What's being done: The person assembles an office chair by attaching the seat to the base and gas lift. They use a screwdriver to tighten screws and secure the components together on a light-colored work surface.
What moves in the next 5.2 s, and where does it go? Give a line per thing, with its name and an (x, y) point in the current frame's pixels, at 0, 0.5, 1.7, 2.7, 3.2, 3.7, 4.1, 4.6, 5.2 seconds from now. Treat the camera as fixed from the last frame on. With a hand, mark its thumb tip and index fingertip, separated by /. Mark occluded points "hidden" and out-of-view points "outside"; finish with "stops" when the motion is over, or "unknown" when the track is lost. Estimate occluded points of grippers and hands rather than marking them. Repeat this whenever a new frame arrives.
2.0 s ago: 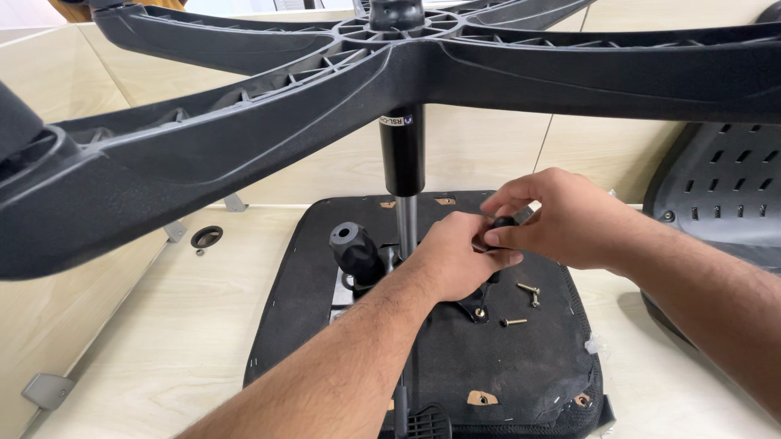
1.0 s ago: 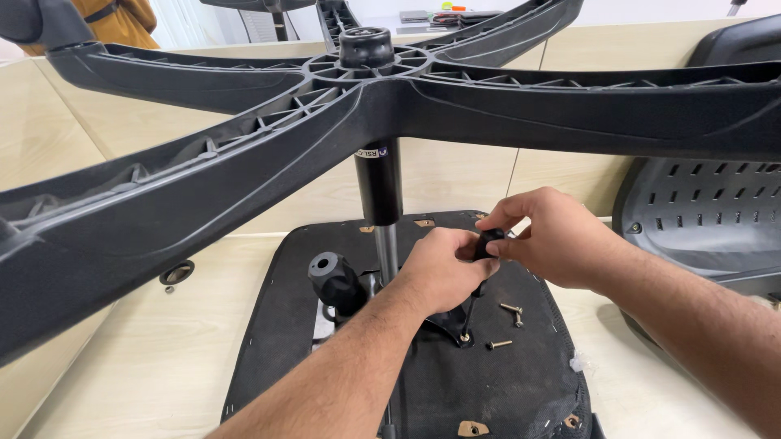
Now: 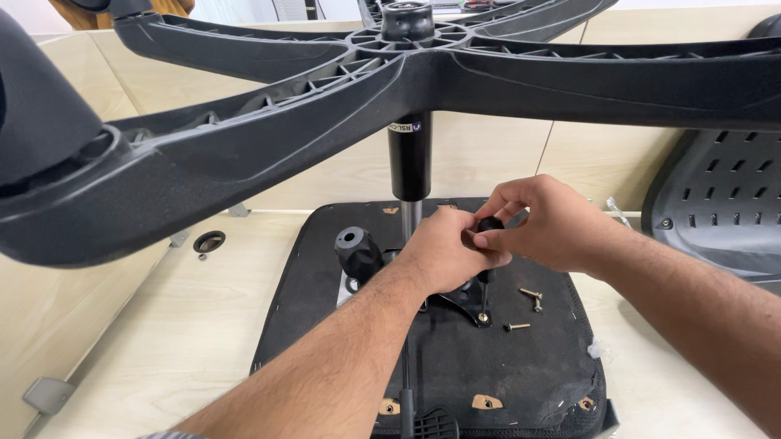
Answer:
left hand: (503, 259)/(492, 249) (509, 248)/(491, 252) (512, 258)/(494, 256) (500, 252)/(491, 246) (514, 241)/(501, 237) (508, 240)/(500, 217) (504, 240)/(488, 215) (494, 240)/(483, 209) (490, 245)/(488, 212)
right hand: (470, 242)/(480, 228) (470, 240)/(490, 234) (474, 244)/(495, 236) (477, 235)/(482, 225) (478, 230)/(508, 232) (482, 231)/(489, 219) (479, 231)/(500, 229) (487, 229)/(486, 218) (472, 236)/(508, 230)

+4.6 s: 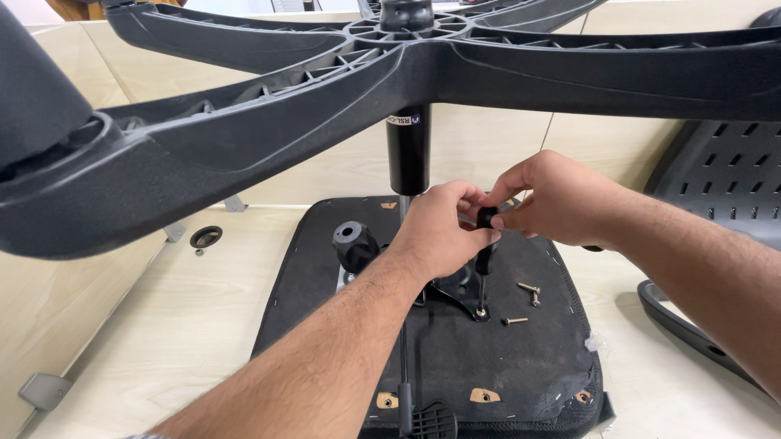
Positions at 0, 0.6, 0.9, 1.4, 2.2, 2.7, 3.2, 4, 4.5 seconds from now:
left hand: (501, 235)/(489, 203) (497, 240)/(494, 206) (499, 240)/(499, 192) (508, 246)/(496, 196) (511, 247)/(495, 232) stops
right hand: (493, 224)/(492, 213) (479, 231)/(514, 225) (490, 232)/(490, 216) (484, 231)/(515, 225) (487, 230)/(503, 221) (485, 231)/(501, 223) (486, 232)/(502, 224) (486, 233)/(498, 219) (489, 232)/(505, 222)

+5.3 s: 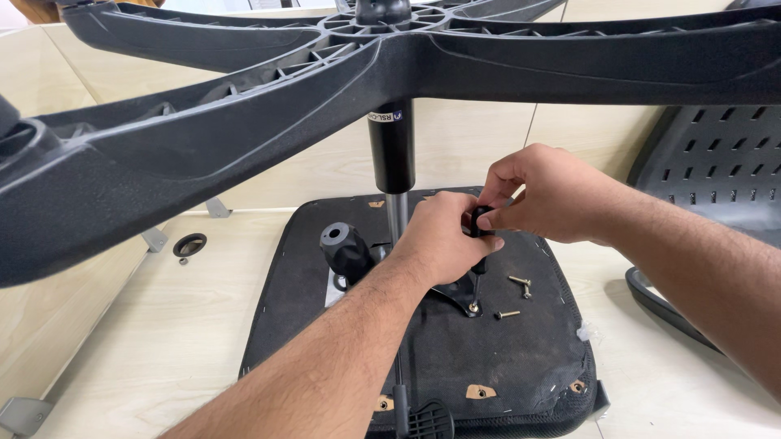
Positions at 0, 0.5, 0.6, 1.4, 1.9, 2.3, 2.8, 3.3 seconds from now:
left hand: (500, 243)/(485, 228) (493, 248)/(481, 210) (489, 249)/(482, 207) (492, 241)/(486, 241) (495, 241)/(493, 241) (500, 258)/(484, 250) (497, 258)/(488, 251) (511, 237)/(496, 233)
right hand: (476, 225)/(493, 216) (473, 229)/(474, 217) (471, 229)/(475, 218) (472, 231)/(469, 217) (475, 237)/(468, 216) (468, 228)/(494, 215) (479, 229)/(478, 215) (479, 229)/(496, 221)

